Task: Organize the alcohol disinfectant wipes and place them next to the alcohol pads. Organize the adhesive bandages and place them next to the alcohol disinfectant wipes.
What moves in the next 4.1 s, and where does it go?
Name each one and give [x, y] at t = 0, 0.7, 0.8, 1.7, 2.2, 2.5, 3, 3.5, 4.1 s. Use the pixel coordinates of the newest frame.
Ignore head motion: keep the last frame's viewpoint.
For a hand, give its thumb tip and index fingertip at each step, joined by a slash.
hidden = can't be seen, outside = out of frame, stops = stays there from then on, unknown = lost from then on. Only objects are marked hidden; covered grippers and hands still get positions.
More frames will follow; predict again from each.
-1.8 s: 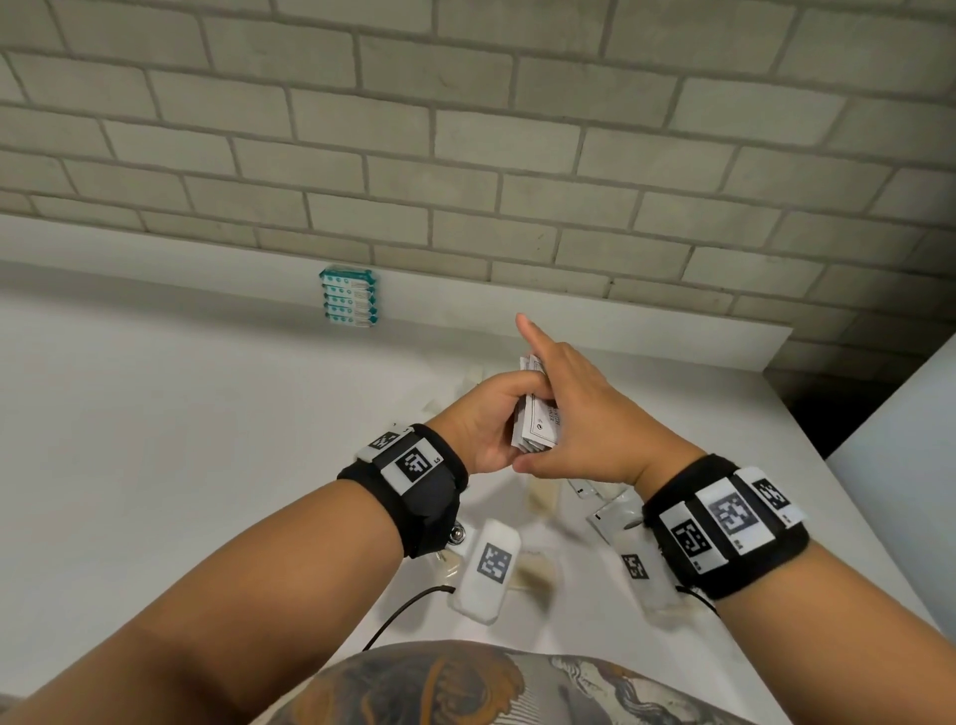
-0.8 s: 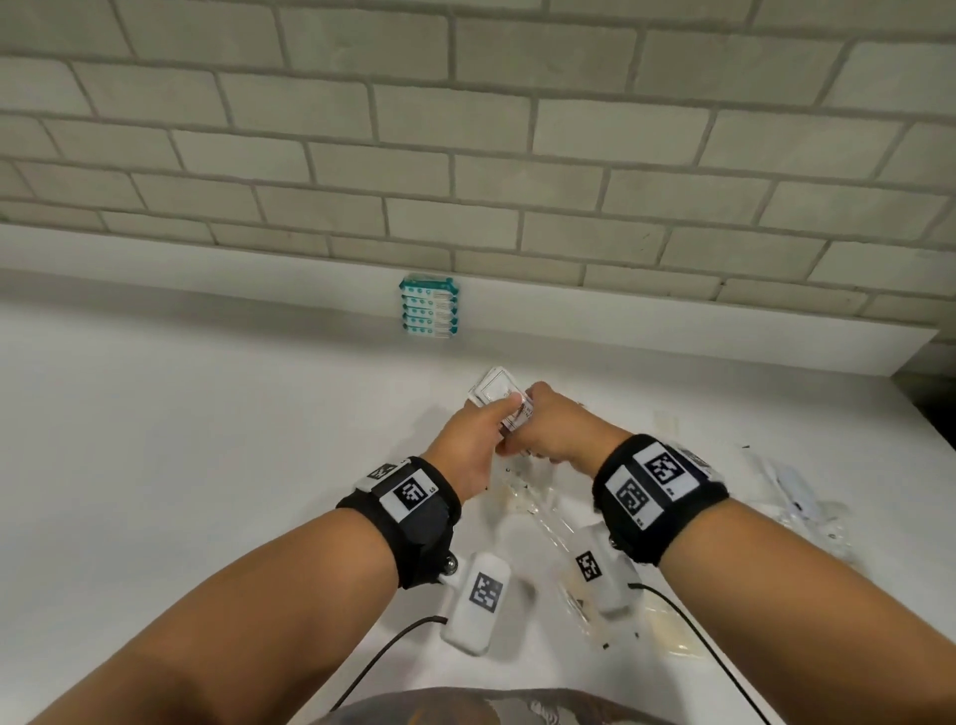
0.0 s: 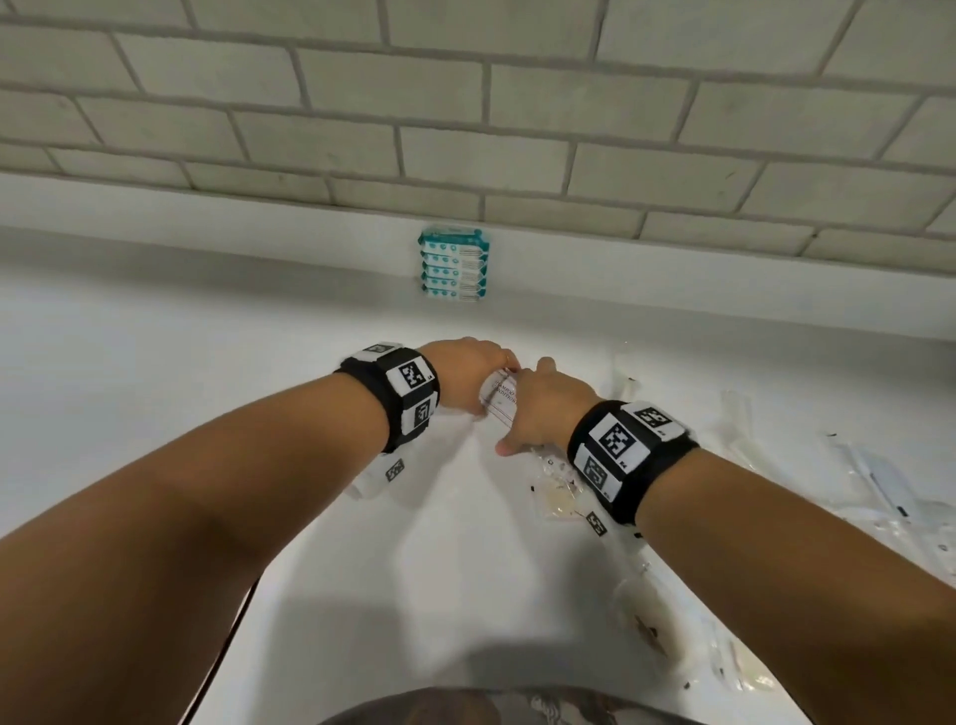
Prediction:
stack of white alcohol wipe packets: [500, 396] [521, 369] [530, 355] [554, 298] [548, 298] stops
left hand: [485, 418]/[517, 374] [503, 387]/[514, 353] [511, 368]/[522, 334] [539, 307]/[526, 266] unknown
right hand: [499, 449]/[518, 394] [537, 389]/[540, 358] [543, 373]/[547, 336] [562, 309]/[571, 287] unknown

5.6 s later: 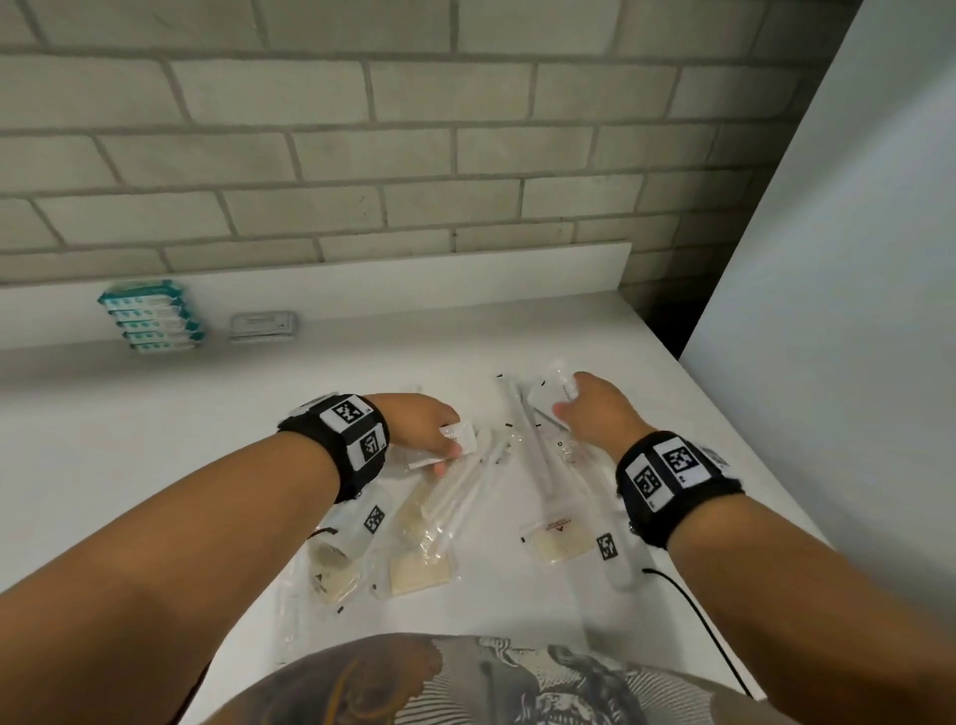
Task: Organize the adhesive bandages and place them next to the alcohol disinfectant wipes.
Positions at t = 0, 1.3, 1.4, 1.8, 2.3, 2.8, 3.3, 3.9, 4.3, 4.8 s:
bunch of white adhesive bandages: [457, 439] [454, 419] [437, 386] [422, 366] [361, 404] [255, 426] [171, 408] [129, 431] [170, 396] [166, 418]
left hand: [459, 451]/[446, 452] [450, 436]/[434, 423] [450, 404]/[427, 397] [382, 333]/[432, 345] [360, 428]/[369, 396] [268, 423]/[298, 413] [200, 420]/[183, 386] [132, 439]/[153, 416] [132, 410]/[142, 407] [155, 423]/[181, 409]
right hand: [564, 401]/[568, 401] [526, 414]/[538, 419] [515, 398]/[526, 390] [427, 360]/[425, 344] [398, 393]/[389, 379] [316, 411]/[286, 405] [277, 410]/[280, 403] [214, 413]/[219, 401] [165, 407]/[176, 404] [160, 415]/[180, 391]

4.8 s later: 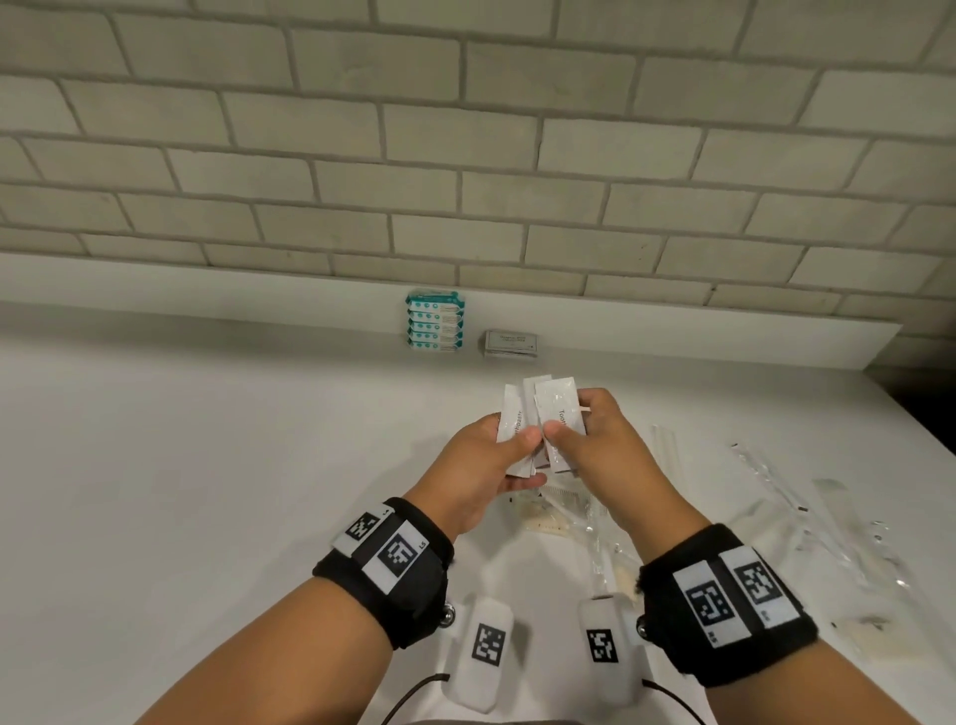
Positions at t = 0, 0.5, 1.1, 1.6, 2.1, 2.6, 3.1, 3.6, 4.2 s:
bunch of white adhesive bandages: [541, 420] [565, 409] [596, 397] [555, 419] [488, 426] [509, 453] [490, 422] [486, 409] [514, 374]
left hand: [538, 423]/[544, 415] [523, 445]/[528, 435] [518, 431]/[533, 418] [512, 380]/[513, 361] [522, 400]/[524, 395] [541, 448]/[557, 428] [513, 395]/[522, 394] [503, 384]/[504, 385] [502, 390]/[514, 360]
right hand: [544, 417]/[552, 399] [583, 400]/[578, 392] [577, 401]/[571, 383] [532, 422]/[542, 386] [490, 484]/[526, 336] [486, 521]/[483, 353] [485, 477]/[517, 352] [498, 424]/[499, 430] [521, 375]/[510, 366]

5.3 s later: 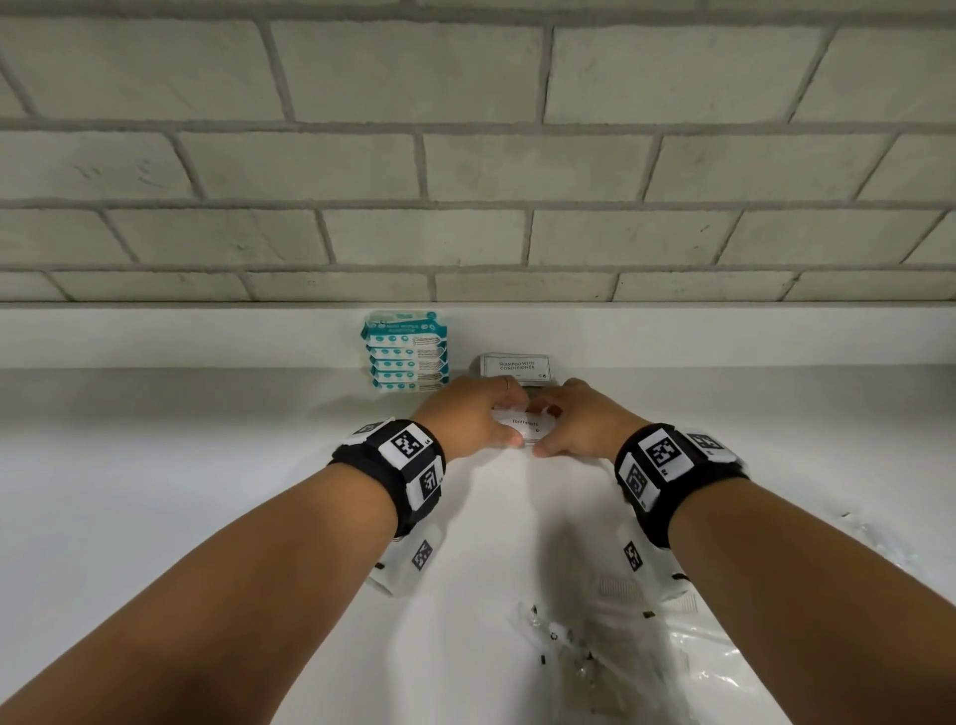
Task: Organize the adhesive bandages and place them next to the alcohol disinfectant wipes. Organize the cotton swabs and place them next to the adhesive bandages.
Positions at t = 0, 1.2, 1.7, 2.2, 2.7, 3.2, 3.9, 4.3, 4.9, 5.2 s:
left hand: [518, 441]/[519, 407] [495, 461]/[475, 411] [614, 695]/[591, 699] outside/[609, 682] outside outside outside outside outside outside
right hand: [537, 449]/[526, 404] [626, 483]/[620, 436] outside outside outside outside outside outside outside outside

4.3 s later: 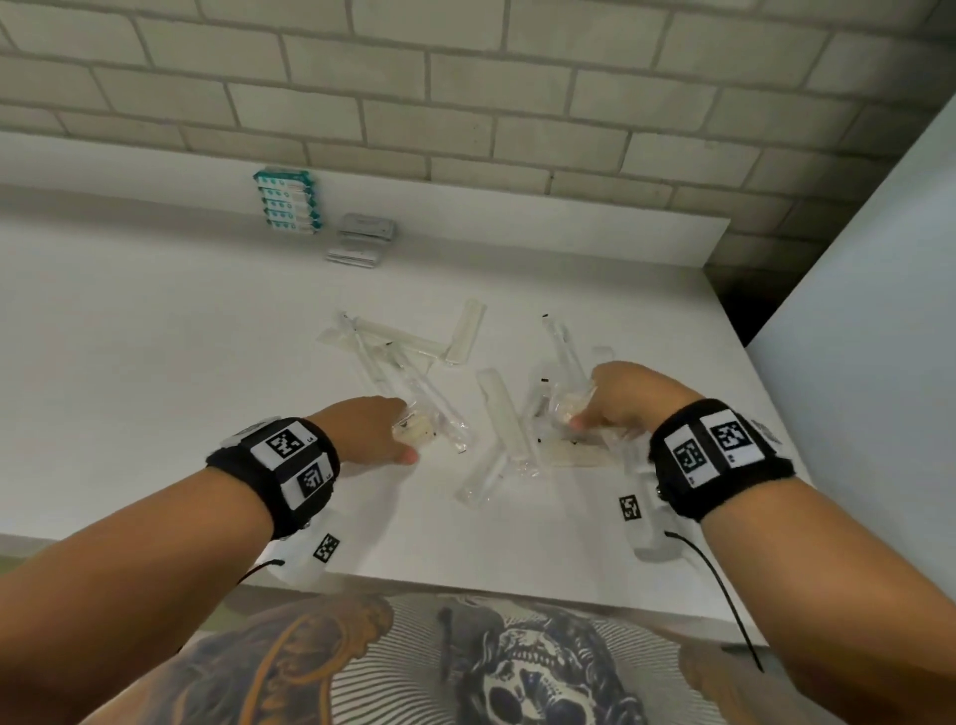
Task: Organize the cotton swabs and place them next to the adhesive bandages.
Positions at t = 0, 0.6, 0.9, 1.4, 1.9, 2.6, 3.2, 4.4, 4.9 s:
clear packet of cotton swabs: [417, 428] [400, 380] [344, 269] [209, 253] [186, 261] [156, 281] [166, 285] [174, 313] [179, 277]
clear packet of cotton swabs: [568, 404] [539, 381] [378, 306] [259, 264] [240, 282] [248, 380] stops
clear packet of cotton swabs: hidden hidden hidden hidden hidden [152, 266] [165, 280] [157, 267] [163, 307]
left hand: [420, 451]/[404, 410] [414, 399]/[407, 380] [360, 281]/[386, 276] [234, 254]/[263, 254] [207, 286]/[229, 269] [186, 284]/[203, 280] [195, 284]/[209, 278] [179, 269]/[210, 298] [204, 298]/[203, 272]
right hand: [573, 430]/[599, 403] [526, 406]/[534, 365] [345, 273]/[367, 279] [254, 284]/[269, 282] [241, 292]/[234, 264] [254, 337]/[264, 330] [225, 287]/[218, 288] [214, 277]/[212, 281] [204, 289]/[212, 291]

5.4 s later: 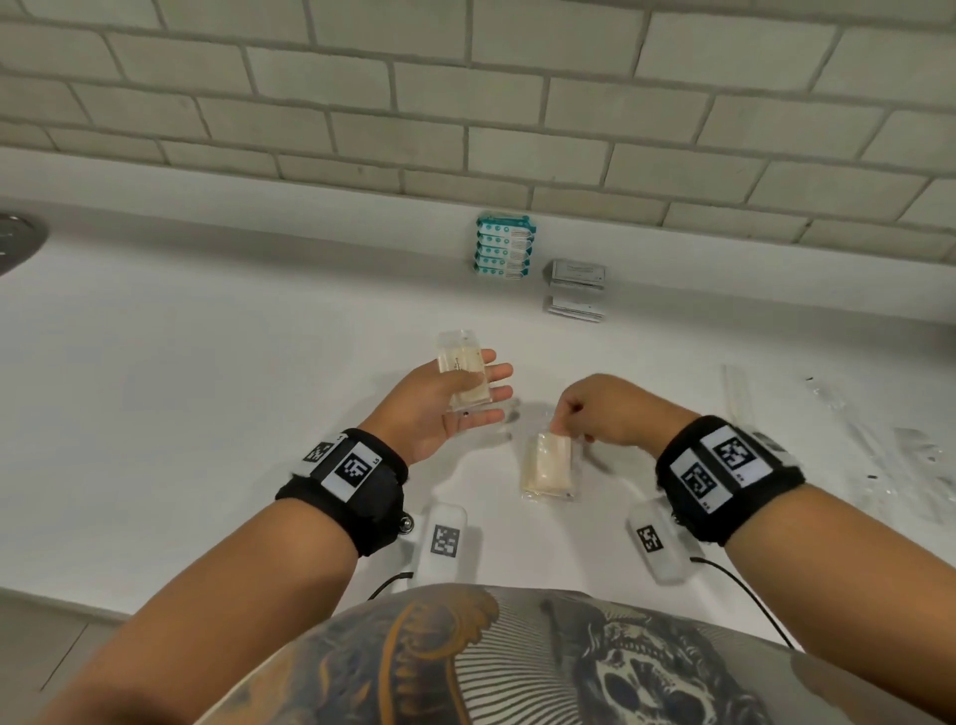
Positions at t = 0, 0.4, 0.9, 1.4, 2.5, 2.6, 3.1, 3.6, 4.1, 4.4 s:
clear packet of cotton swabs: [463, 371] [495, 370] [484, 363] [489, 368] [505, 389] [515, 394] [532, 388] [553, 358] [562, 477] [546, 484]
clear packet of cotton swabs: hidden hidden [517, 371] [524, 383] [554, 465] [554, 465] [554, 465] [554, 465] hidden hidden
left hand: [483, 376]/[495, 359] [532, 392]/[517, 365] [515, 375]/[502, 355] [515, 382]/[506, 363] [499, 373]/[504, 359] [511, 374]/[515, 363] [511, 368]/[512, 371] [523, 337]/[525, 342] [542, 426]/[514, 420] [542, 446]/[527, 456]
right hand: [555, 425]/[559, 430] [503, 349]/[527, 373] [533, 368]/[538, 371] [533, 370]/[538, 372] [526, 342]/[531, 369] [523, 362]/[529, 368] [541, 366]/[536, 368] [610, 331]/[603, 331] [566, 466]/[593, 477] [533, 482]/[552, 477]

